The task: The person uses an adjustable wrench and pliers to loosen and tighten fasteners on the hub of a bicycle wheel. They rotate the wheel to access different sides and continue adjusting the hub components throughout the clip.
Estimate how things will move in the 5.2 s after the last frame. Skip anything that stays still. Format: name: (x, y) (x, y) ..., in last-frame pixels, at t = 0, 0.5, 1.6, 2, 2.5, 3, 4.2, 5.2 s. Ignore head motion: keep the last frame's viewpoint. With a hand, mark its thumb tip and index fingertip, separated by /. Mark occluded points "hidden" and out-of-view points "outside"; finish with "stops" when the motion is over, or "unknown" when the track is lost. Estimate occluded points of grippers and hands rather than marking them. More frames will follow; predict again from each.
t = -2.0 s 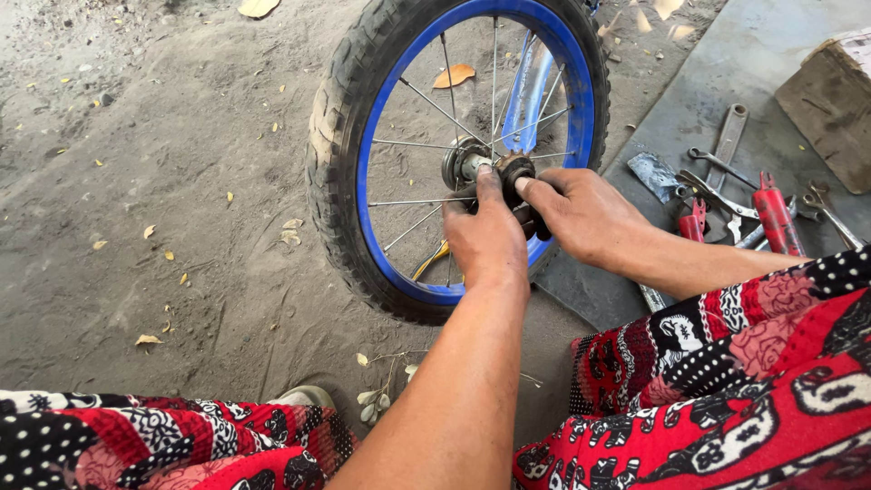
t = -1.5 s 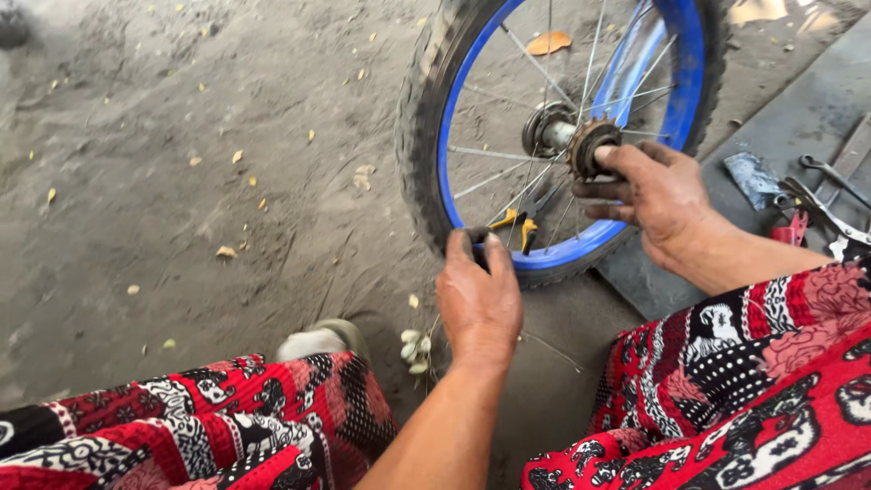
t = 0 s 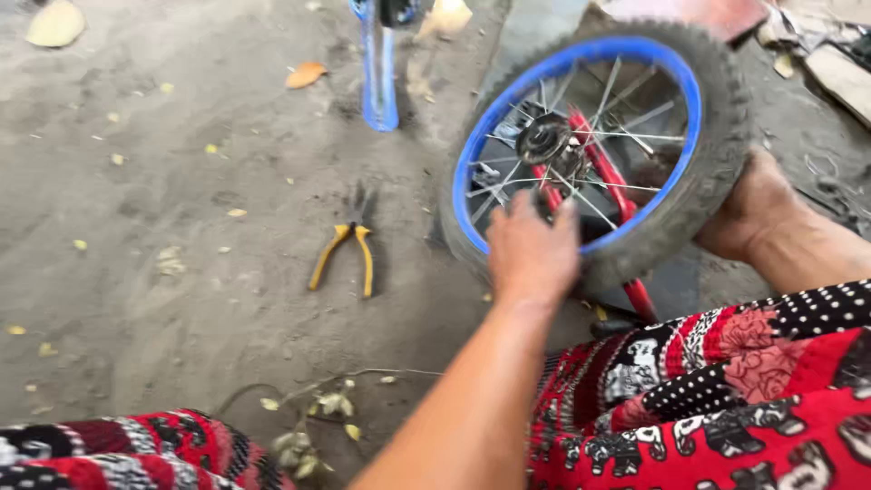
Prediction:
small bicycle wheel with blue rim: (588, 152) (596, 173) (476, 180) (435, 183) (448, 180) (449, 185) (470, 180) (477, 178)
red bicycle fork: (599, 191) (599, 191) (609, 161) (599, 177) (592, 177) (592, 178) (688, 193) (688, 193)
left hand: (569, 201)/(524, 188) (559, 217)/(532, 205) (473, 213)/(460, 211) (435, 210)/(426, 206) (452, 202)/(444, 198) (463, 188)/(443, 196) (498, 203)/(475, 204) (476, 211)/(450, 206)
right hand: (701, 129)/(645, 140) (621, 226)/(623, 200) (531, 225)/(528, 209) (517, 203)/(522, 187) (546, 218)/(554, 206) (559, 221)/(579, 199) (552, 252)/(561, 202) (493, 233)/(490, 242)

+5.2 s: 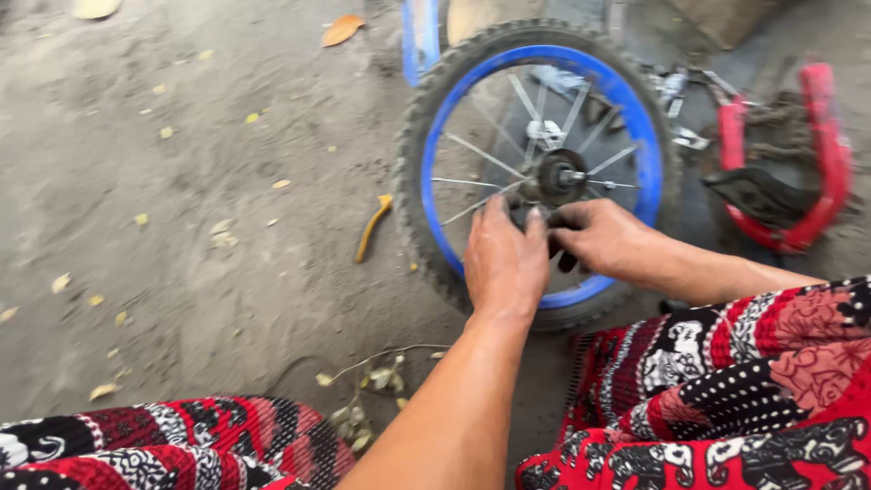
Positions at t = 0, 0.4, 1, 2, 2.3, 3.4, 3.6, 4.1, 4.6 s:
small bicycle wheel with blue rim: (539, 174) (543, 173) (512, 140) (489, 165) (501, 177) (525, 184) stops
silver adjustable wrench: (551, 147) (551, 147) (551, 147) (666, 195) (602, 250) (599, 227) (594, 234) (595, 235) (597, 243)
left hand: (535, 212)/(503, 202) (584, 178)/(547, 193) (529, 146)/(488, 157) (552, 256)/(534, 235) (534, 216)/(469, 183) (521, 154)/(518, 144) (524, 149)/(524, 144) (524, 149)/(522, 148) (540, 161)/(532, 154)
right hand: (550, 233)/(544, 242) (670, 223)/(677, 220) (619, 245)/(636, 236) (644, 252)/(651, 242) (605, 281)/(629, 285) (610, 254)/(598, 246) (604, 255)/(590, 250) (592, 231)/(583, 237) (593, 235)/(583, 242)

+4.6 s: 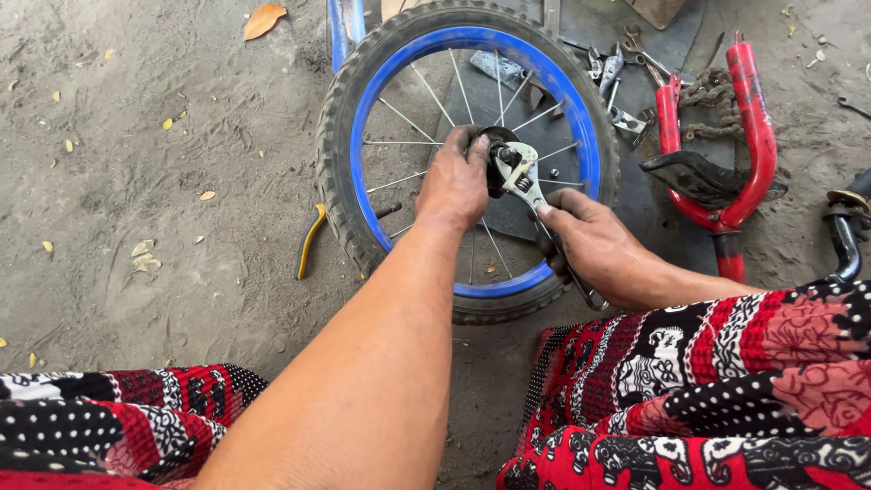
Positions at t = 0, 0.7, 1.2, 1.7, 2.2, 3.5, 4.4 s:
silver adjustable wrench: (544, 215) (535, 222) (540, 218) (558, 197) (554, 221) (560, 204) (558, 211)
left hand: (483, 138)/(475, 133) (484, 139)/(479, 134) (492, 133)/(475, 137) (494, 137)/(477, 137) (490, 148)/(492, 132) (495, 159)/(487, 131) (497, 160)/(490, 128)
right hand: (541, 209)/(533, 217) (522, 190)/(513, 198) (522, 191)/(518, 204) (535, 181)/(543, 186) (536, 192)/(528, 206) (536, 183)/(536, 198) (538, 189)/(534, 205)

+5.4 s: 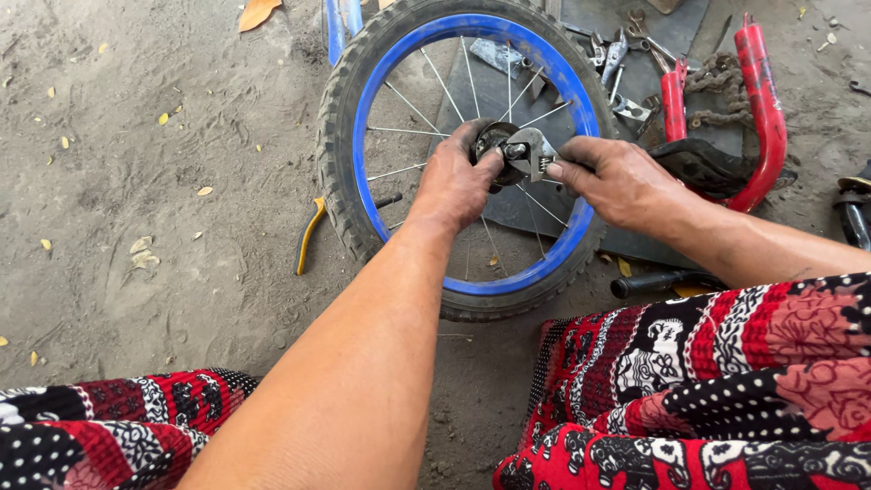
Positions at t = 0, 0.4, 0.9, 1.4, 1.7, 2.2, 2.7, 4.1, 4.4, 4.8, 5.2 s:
small bicycle wheel with blue rim: (471, 152) (476, 149) (473, 151) (473, 150) (471, 150) (473, 151) (472, 151) (474, 151) (473, 149) (473, 149) (453, 146)
silver adjustable wrench: (578, 169) (561, 213) (552, 218) (544, 228) (548, 219) (550, 223) (556, 213) (584, 220) stops
left hand: (500, 156)/(488, 123) (498, 154)/(488, 120) (493, 155)/(483, 120) (492, 151)/(484, 121) (491, 153)/(484, 122) (492, 153)/(483, 123) (495, 154)/(484, 123) (495, 154)/(480, 118) (500, 163)/(466, 122) (549, 201)/(529, 195) (570, 198)/(563, 186)
right hand: (551, 170)/(561, 165) (539, 185)/(534, 203) (536, 191)/(526, 201) (532, 189)/(521, 201) (531, 186)/(521, 196) (531, 186)/(521, 199) (532, 182)/(528, 197) (558, 182)/(547, 193) (571, 185)/(561, 191) (569, 195)/(567, 193) (577, 195)/(571, 193)

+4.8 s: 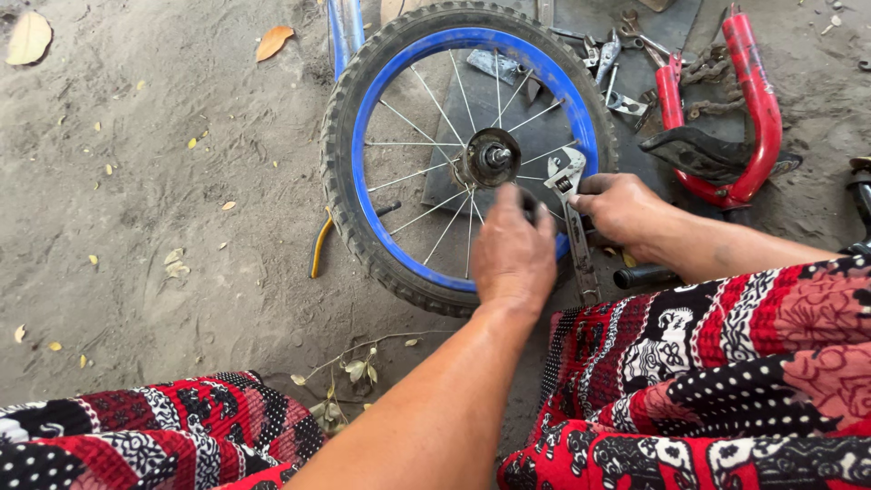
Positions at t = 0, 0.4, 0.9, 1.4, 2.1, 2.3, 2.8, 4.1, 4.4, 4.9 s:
small bicycle wheel with blue rim: (471, 158) (453, 156) (457, 149) (466, 142) (478, 132) (474, 133) (456, 157) stops
grey locking pliers: (607, 59) (607, 59) (607, 59) (607, 59) (627, 45) (631, 8) (668, 51) (536, 201) (527, 204) (520, 203)
left hand: (545, 204)/(527, 199) (567, 201)/(562, 189) (591, 108)/(591, 95) (589, 88)/(588, 82) (596, 96)/(590, 93) (595, 105)/(594, 103) (534, 174)/(549, 176) (514, 218)/(502, 234) (510, 224)/(499, 244) (504, 222)/(490, 242)
right hand: (568, 197)/(566, 196) (576, 197)/(570, 196) (597, 80)/(588, 82) (580, 93)/(603, 110) (610, 50)/(614, 71) (614, 41)/(612, 55) (660, 107)/(655, 113) (546, 249)/(532, 285) (541, 257)/(528, 284) (533, 249)/(523, 287)

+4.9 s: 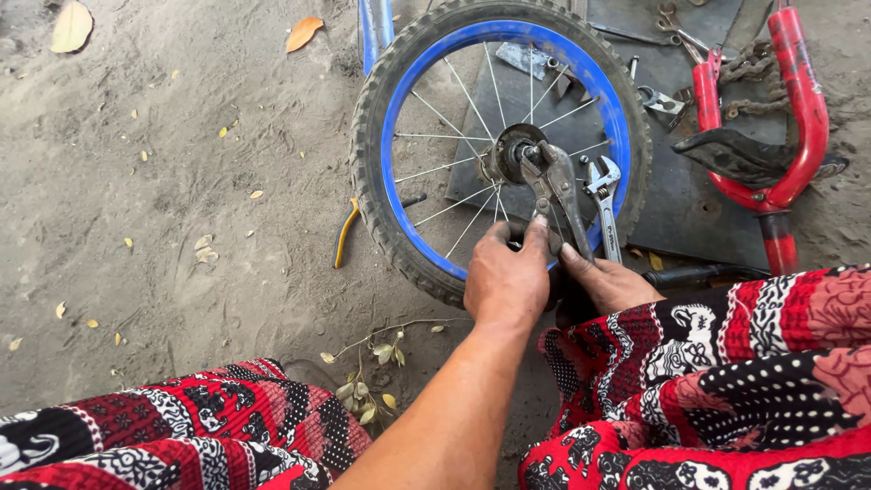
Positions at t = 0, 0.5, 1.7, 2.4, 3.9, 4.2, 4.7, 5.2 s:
silver adjustable wrench: (607, 218) (607, 218) (607, 218) (607, 218) (607, 218) (607, 218) (601, 236) (582, 214)
grey locking pliers: (557, 199) (560, 199) (555, 205) (543, 210) (528, 217) (526, 218) (526, 209) (484, 208)
left hand: (541, 219)/(523, 240) (543, 217)/(534, 238) (565, 214)/(586, 235) (585, 225)/(578, 256) (553, 218)/(558, 264) (565, 223)/(550, 266) (566, 218)/(544, 256) (513, 222)/(498, 244)
right hand: (568, 248)/(555, 286) (567, 250)/(558, 286) (561, 257)/(570, 246) (568, 267)/(556, 258) (530, 300)/(491, 311) (499, 302)/(512, 320) (584, 260)/(599, 248) (577, 228)/(599, 204)

